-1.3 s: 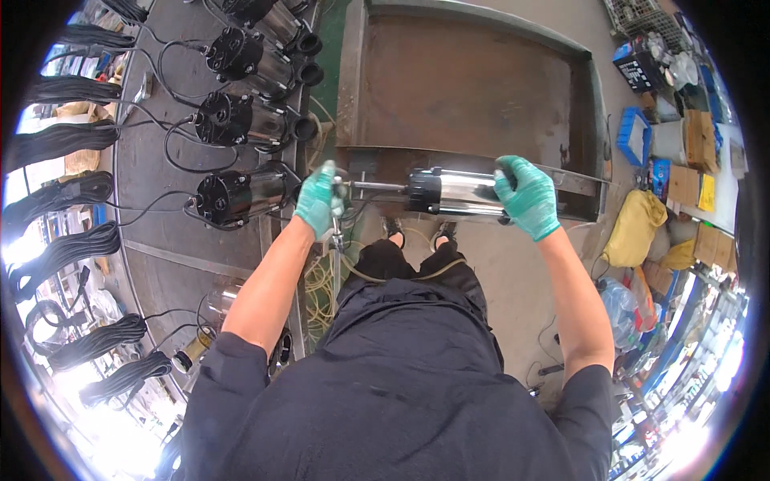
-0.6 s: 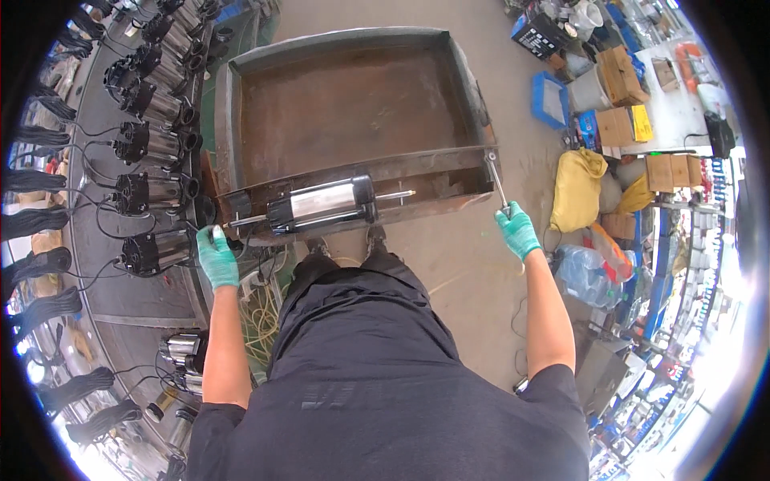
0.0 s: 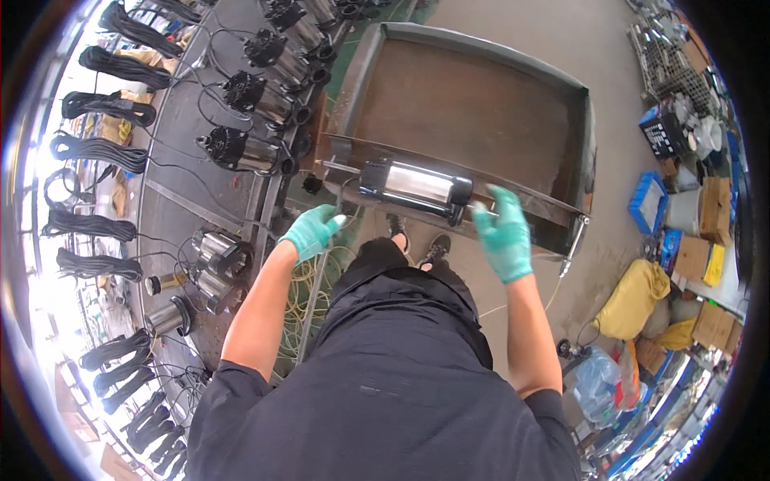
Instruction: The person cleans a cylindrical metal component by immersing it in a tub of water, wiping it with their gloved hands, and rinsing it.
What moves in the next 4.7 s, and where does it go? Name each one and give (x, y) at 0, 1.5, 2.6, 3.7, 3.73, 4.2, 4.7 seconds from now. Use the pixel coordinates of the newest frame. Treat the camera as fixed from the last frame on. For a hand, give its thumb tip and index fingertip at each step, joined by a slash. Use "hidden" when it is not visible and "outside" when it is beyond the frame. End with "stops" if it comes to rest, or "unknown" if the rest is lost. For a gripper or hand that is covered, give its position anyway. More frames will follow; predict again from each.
steel and black cylindrical pump: (415, 189) (455, 134) stops
left hand: (341, 217)/(337, 212) (381, 122)/(374, 130) (373, 123)/(363, 131) stops
right hand: (480, 205)/(493, 186) (485, 135)/(488, 120) (560, 172)/(564, 177) stops

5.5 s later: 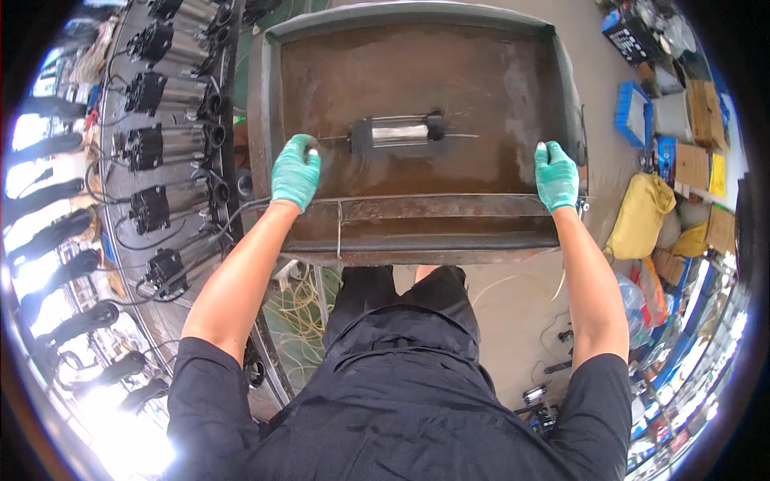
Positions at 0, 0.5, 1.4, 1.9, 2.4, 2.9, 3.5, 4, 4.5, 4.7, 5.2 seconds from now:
steel and black cylindrical pump: (397, 132) (426, 129) (416, 147) (413, 147) (406, 148) (361, 222) (378, 232) (390, 237) stops
T-handled metal rod: (333, 138) hidden hidden hidden (325, 133) (264, 216) (291, 218) (317, 227) (316, 234) stops
brass-tipped metal valve tube: (461, 136) (465, 135) (449, 160) (449, 163) (458, 176) (455, 223) (465, 240) (483, 234) (492, 233) (494, 236) (503, 236)
left hand: (313, 150)/(313, 143) (429, 115)/(425, 118) (400, 145)/(387, 140) (400, 146)/(386, 141) (385, 156)/(365, 155) (436, 241)/(409, 246) (452, 258)/(436, 257) (304, 228)/(294, 218) (308, 242)/(302, 222) (301, 250)/(298, 228) (299, 242)/(297, 225)
right hand: (542, 143)/(546, 145) (539, 142)/(541, 152) (535, 141)/(535, 149) (536, 140)/(537, 149) (535, 147)/(534, 151) (468, 212)/(465, 217) (473, 228)/(468, 236) (482, 224)/(481, 232) (495, 218)/(486, 219) (494, 221)/(487, 220) (490, 250)/(495, 240)

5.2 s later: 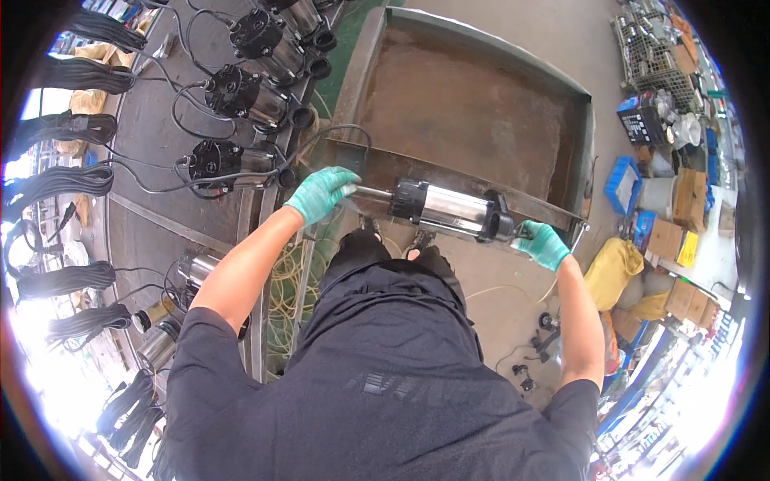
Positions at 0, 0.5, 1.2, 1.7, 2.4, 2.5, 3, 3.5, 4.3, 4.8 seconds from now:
steel and black cylindrical pump: (452, 209) (452, 209) (452, 209) (452, 209) (455, 209) (448, 205) (520, 240) (524, 219) (434, 199) (507, 224)
T-handled metal rod: (371, 191) (369, 191) (368, 189) (353, 179) (353, 158) (350, 161) (343, 156) stops
brass-tipped metal valve tube: (521, 234) (518, 230) (520, 231) (519, 232) (517, 235) (505, 230) (553, 250) hidden hidden hidden
left hand: (355, 189)/(354, 175) (353, 193)/(354, 179) (353, 178)/(354, 178) (329, 164)/(329, 180) (334, 143)/(331, 129) (322, 133)/(337, 129) (279, 193)/(348, 203) (409, 175)/(468, 179) (296, 162)/(315, 155) (358, 161)/(411, 160)
right hand: (511, 242)/(514, 237) (514, 225)/(516, 241) (522, 231)/(514, 219) (507, 236)/(505, 235) (519, 234)/(514, 221) (511, 237)/(504, 228) (566, 244)/(569, 239) (536, 224)/(541, 217) (474, 203)/(493, 198) (524, 215)/(517, 208)

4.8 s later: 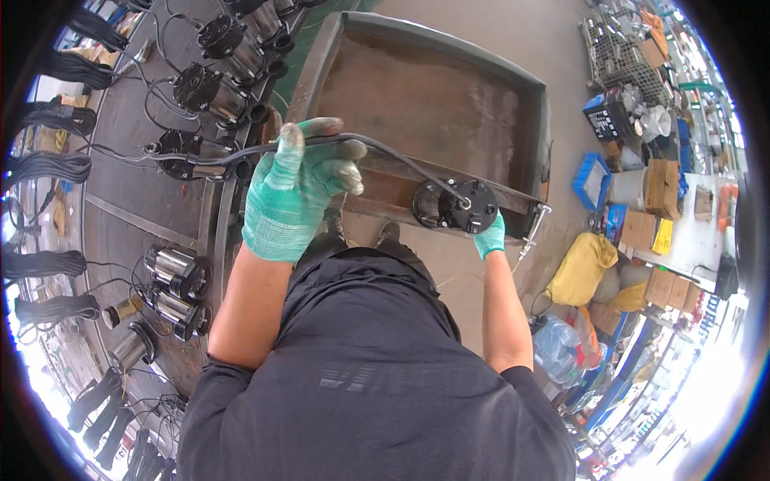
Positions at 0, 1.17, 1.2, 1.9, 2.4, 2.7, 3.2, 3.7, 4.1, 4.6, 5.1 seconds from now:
steel and black cylindrical pump: (457, 206) (175, 228) stops
steel and black cylindrical pump: (195, 156) (195, 156) (195, 156) (197, 157) (271, 176) (365, 181) (393, 186) (383, 183) stops
brass-tipped metal valve tube: hidden hidden hidden hidden hidden hidden hidden hidden (528, 223) (528, 220) (462, 214)
left hand: (284, 125)/(336, 125) (107, 229)/(113, 221) (117, 225)/(122, 218) (166, 137)/(174, 144) (178, 167)/(201, 181) (279, 157)/(272, 163) (318, 177)/(308, 179) (346, 188)/(328, 168) stops
right hand: (482, 205)/(474, 198) (194, 225)/(203, 224) (189, 225)/(200, 224) (361, 191)/(357, 193) (303, 199)/(301, 175) (439, 197)/(436, 180) (439, 184)/(449, 175) (517, 243)/(527, 250) (521, 231)/(526, 240) (518, 225)/(525, 237) (472, 225)/(472, 217)

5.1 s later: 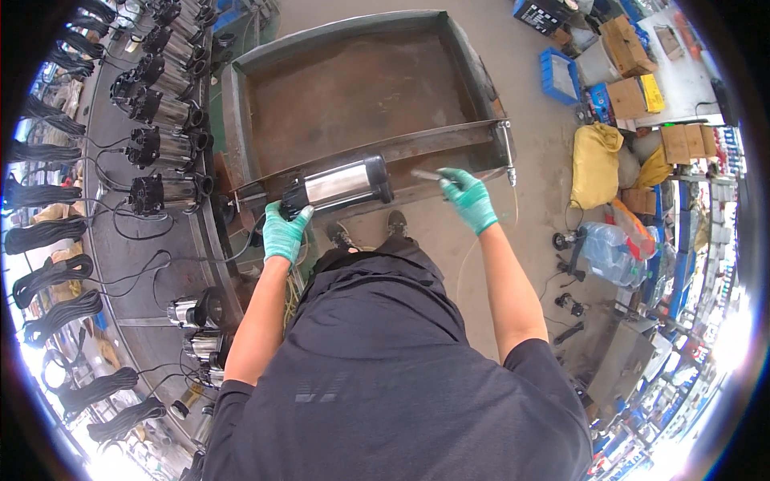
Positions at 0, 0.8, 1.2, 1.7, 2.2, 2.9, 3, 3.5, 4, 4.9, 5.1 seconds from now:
brass-tipped metal valve tube: (428, 176) (404, 174) stops
right hand: (443, 181)/(440, 173) (410, 174)/(408, 166) (417, 158)/(405, 162) (407, 161)/(414, 170) (412, 160)/(423, 184) (413, 184)/(403, 167) (410, 179)/(402, 167) (417, 185)/(408, 165) (412, 179)/(413, 162) (407, 159)/(406, 178) (412, 190)/(405, 165)

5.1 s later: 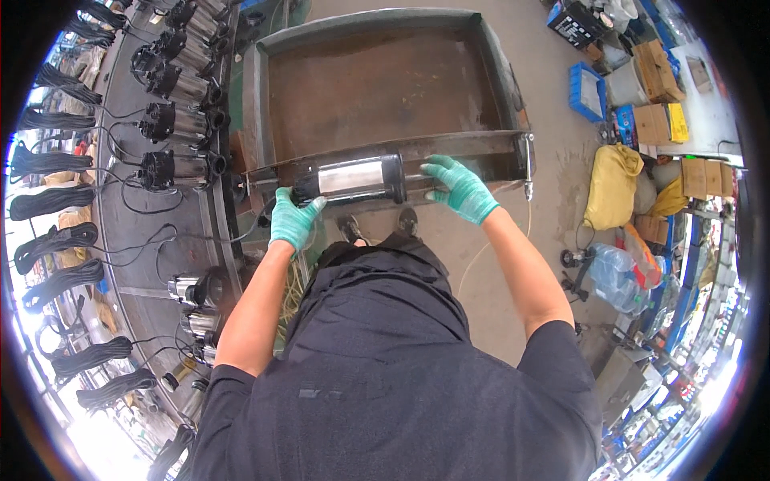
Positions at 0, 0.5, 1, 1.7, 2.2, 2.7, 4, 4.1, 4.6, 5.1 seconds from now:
metal air chuck with hose: (528, 162) (528, 162) (523, 160) (459, 211) (457, 211) (522, 182) (493, 167) stops
T-handled metal rod: (262, 182) (262, 182) (262, 182) (262, 182) (262, 182) (262, 182) (281, 193) (284, 194) stops
left hand: (323, 200)/(298, 189) (322, 201)/(296, 190) (322, 200)/(295, 189) (321, 196)/(296, 192) (324, 195)/(297, 193) (321, 197)/(293, 191) (272, 188)/(278, 188) (275, 189)/(282, 190) (278, 190)/(289, 192) (293, 199)/(286, 186)
right hand: (427, 192)/(423, 165) (433, 172)/(436, 163) (525, 126)/(539, 130) (453, 169)/(445, 170) (452, 170)/(445, 170) (517, 151)/(523, 149) (391, 142)/(396, 138) stops

